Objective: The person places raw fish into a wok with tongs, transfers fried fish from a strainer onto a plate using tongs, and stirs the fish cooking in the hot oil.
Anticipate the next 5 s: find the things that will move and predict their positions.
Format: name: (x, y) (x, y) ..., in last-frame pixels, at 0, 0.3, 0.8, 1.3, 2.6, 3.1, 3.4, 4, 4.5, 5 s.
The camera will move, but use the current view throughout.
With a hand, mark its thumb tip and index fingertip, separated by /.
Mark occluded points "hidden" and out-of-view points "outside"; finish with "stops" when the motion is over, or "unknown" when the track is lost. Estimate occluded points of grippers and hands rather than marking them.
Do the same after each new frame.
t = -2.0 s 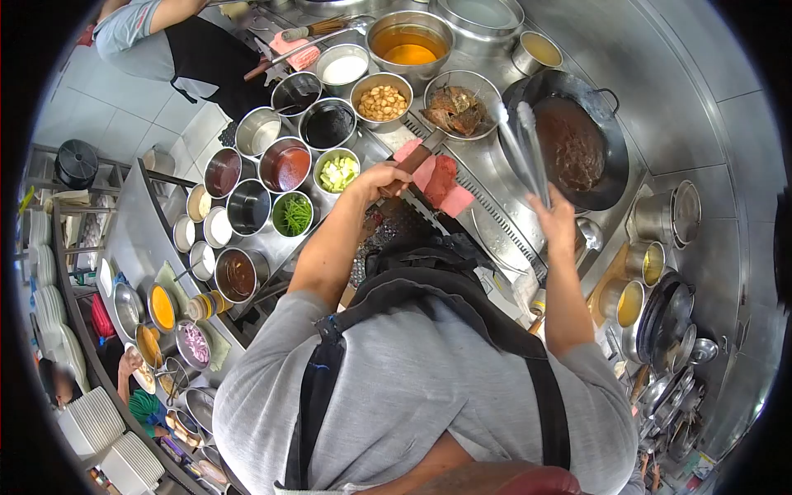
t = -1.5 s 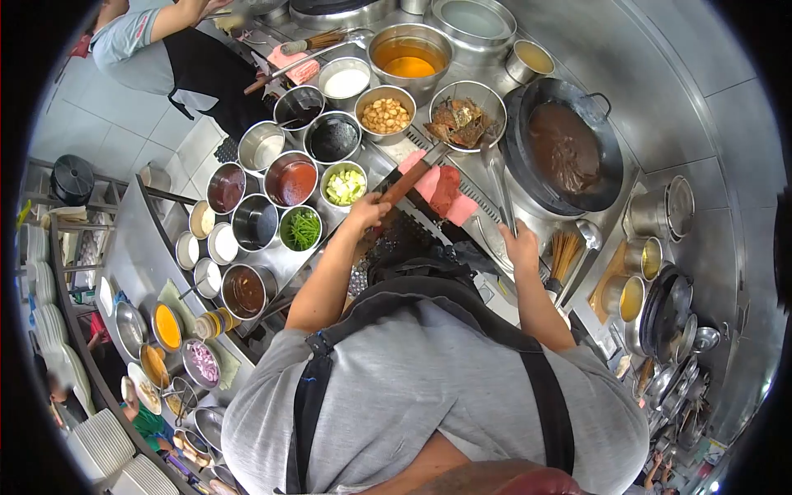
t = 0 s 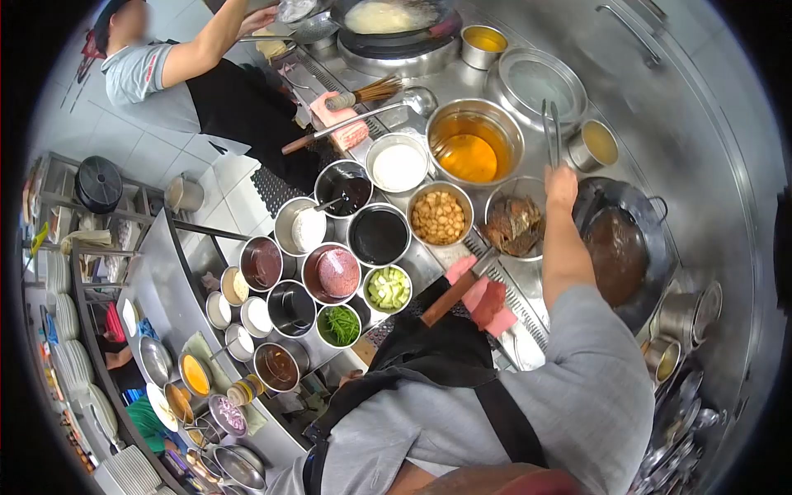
metal tongs: (552, 134) (558, 190) (552, 374) (529, 378) (381, 405) (364, 418) (365, 415) (363, 420) (276, 439) (311, 433)
left hand: (364, 377)/(362, 373) (353, 385)/(350, 380) (357, 388)/(352, 382) (479, 411)/(480, 389) (376, 432)/(359, 415) (362, 444)/(344, 430) (363, 439)/(345, 426) (361, 444)/(353, 429) (316, 459)/(303, 435) (343, 433)/(330, 422)
right hand: (547, 166)/(559, 169) (552, 224)/(558, 226) (543, 404)/(551, 398) (529, 421)/(540, 398) (510, 373)/(512, 381) (511, 373)/(512, 381) (515, 375)/(514, 383) (465, 413)/(468, 409) (359, 436)/(348, 419) (350, 432)/(337, 423)

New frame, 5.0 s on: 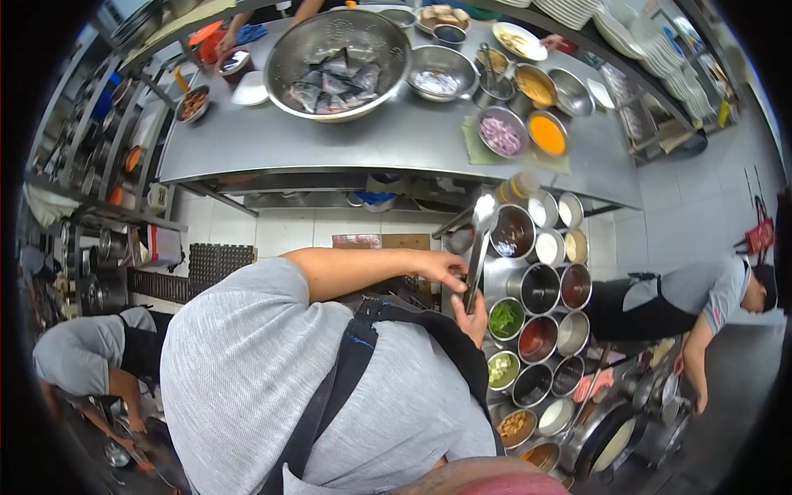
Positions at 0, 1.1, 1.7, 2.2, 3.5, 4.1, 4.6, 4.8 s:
metal tongs: (478, 251) (464, 153) (395, 96) (423, 109) outside outside (443, 171) (396, 117)
large steel colander: (338, 64) (353, 86) (375, 90) (381, 94) stops
raw fish piece: hidden (344, 76) (356, 81) (393, 69) outside hidden hidden hidden
left hand: (461, 288)/(468, 272) (297, 111)/(294, 99) (313, 106)/(316, 107) (286, 81)/(286, 74) (365, 247)/(367, 241) (380, 310)/(392, 315) (355, 213)/(376, 213) (349, 204)/(368, 202)
right hand: (459, 298)/(471, 288) (470, 199)/(494, 181) (422, 114)/(431, 102) (438, 136)/(446, 130) outside outside (429, 218)/(458, 210) (408, 152)/(430, 140)

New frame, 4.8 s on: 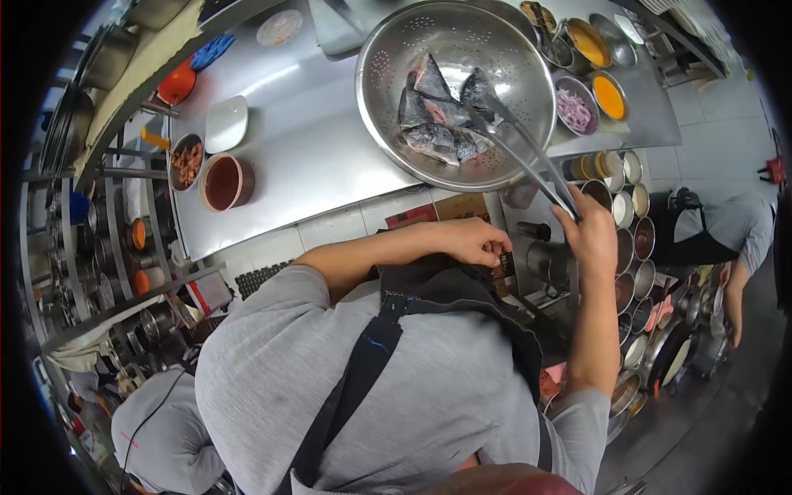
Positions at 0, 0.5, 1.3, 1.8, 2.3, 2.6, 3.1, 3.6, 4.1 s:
metal tongs: (526, 155) (483, 120) (495, 125) (528, 113) (503, 125) (486, 115) (497, 126) (586, 176) (555, 439)
raw fish piece: (450, 113) (450, 113) (450, 113) (460, 105) (458, 103) (443, 94) (459, 97) (567, 119) (589, 419)
left hand: (494, 264)/(506, 250) (493, 249)/(504, 236) (496, 248)/(509, 235) (487, 233)/(500, 220) (494, 238)/(506, 226) (490, 237)/(501, 224) (493, 238)/(504, 225) (499, 250)/(510, 241) (475, 253)/(477, 251)
right hand: (559, 209)/(574, 188) (533, 157)/(542, 145) (540, 162)/(548, 147) (570, 142)/(572, 132) (557, 145)/(554, 126) (529, 148)/(534, 128) (531, 157)/(537, 142) (591, 223)/(602, 210) (525, 457)/(530, 460)

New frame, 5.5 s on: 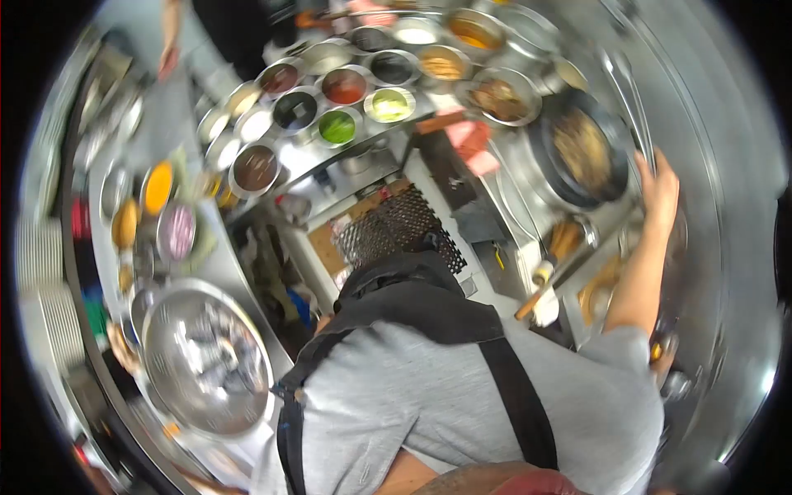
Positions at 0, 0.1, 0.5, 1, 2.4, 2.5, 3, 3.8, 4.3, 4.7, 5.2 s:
metal tongs: (632, 109) (572, 83) (226, 287) (232, 363) (582, 151) (611, 155) (622, 153) (597, 105) (235, 345) (225, 347) (219, 346)
raw fish piece: (251, 365) (251, 365) (251, 365) (251, 365) (548, 108) (587, 115) (611, 140) hidden hidden hidden hidden
left hand: (335, 303)/(335, 303) (340, 311)/(338, 310) (346, 328)/(346, 323) (341, 341)/(346, 342) (340, 278)/(341, 280) (343, 277)/(342, 277) (346, 273)/(344, 275) (357, 293)/(350, 290) (333, 318)/(329, 314) (326, 331)/(324, 329) (318, 329)/(317, 328)
right hand: (638, 153)/(658, 148) (590, 140)/(610, 127) (267, 276)/(241, 255) (234, 337)/(211, 332) (600, 190)/(607, 179) (621, 186)/(628, 179) (630, 172)/(634, 171) (616, 167)/(626, 151) (257, 313)/(233, 297) (231, 315)/(213, 313) (224, 319)/(216, 312)

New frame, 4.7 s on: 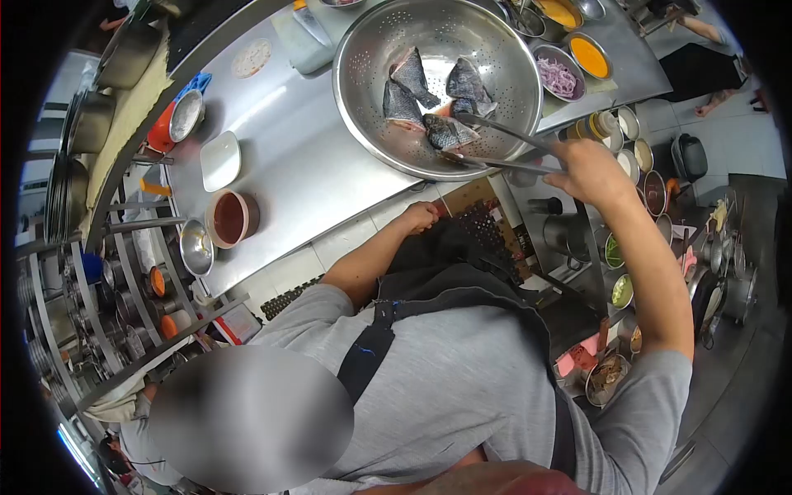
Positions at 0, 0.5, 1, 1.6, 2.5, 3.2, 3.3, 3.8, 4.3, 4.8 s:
metal tongs: (505, 144) (506, 136) (600, 229) (549, 478) outside (649, 277) (644, 235) (628, 292) (551, 461) (494, 472)
raw fish piece: (448, 132) (454, 121) (574, 147) (573, 462) hidden hidden hidden hidden hidden hidden
left hand: (437, 220)/(437, 217) (440, 212)/(439, 210) (472, 226)/(473, 224) (496, 238)/(495, 236) (485, 253)/(487, 251) (451, 231)/(452, 225) (442, 228)/(440, 223) (475, 224)/(473, 224) (595, 411)/(594, 408) (559, 442)/(560, 436)
right hand: (556, 178)/(554, 150) (552, 166)/(550, 150) (591, 275)/(599, 259) (526, 488)/(526, 489) outside (621, 331)/(635, 322) (631, 297)/(647, 284) (603, 338)/(617, 334) (528, 462)/(523, 466) (481, 465)/(469, 466)

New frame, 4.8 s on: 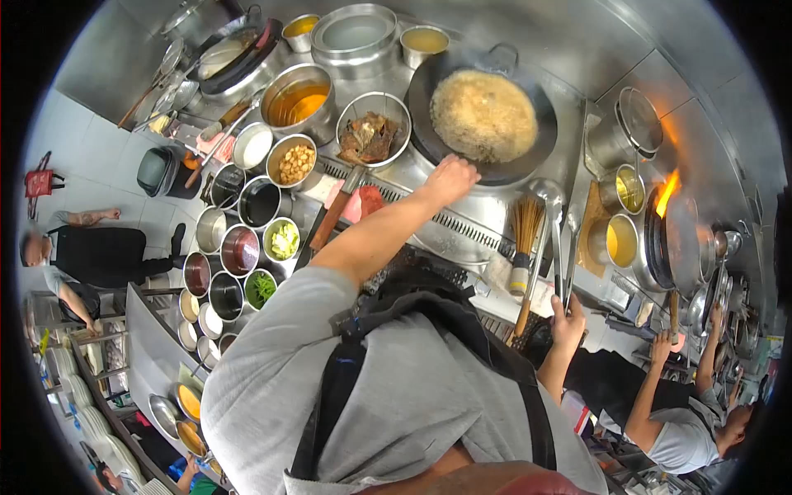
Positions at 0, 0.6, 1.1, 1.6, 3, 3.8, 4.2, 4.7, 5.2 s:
metal tongs: (563, 247) (454, 147) (266, 239) (250, 289) (274, 308) (269, 317) (269, 313) (265, 321) (268, 322)
large steel colander: (299, 494) (299, 494) outside outside outside outside outside outside outside
steel drip bowl: hidden hidden hidden (284, 475) (311, 477) (312, 483) (293, 483) stops
left hand: (477, 180)/(469, 179) (346, 245)/(340, 232) (278, 459)/(274, 465) (305, 485)/(301, 485) (290, 453)/(281, 457) (326, 473)/(321, 482) (283, 475)/(275, 478) (319, 486)/(316, 488) (325, 490)/(319, 491)
right hand: (554, 298)/(565, 294) (483, 201)/(492, 182) (317, 256)/(313, 232) (295, 297)/(289, 281) (311, 311)/(303, 293) (298, 318)/(288, 302) stops

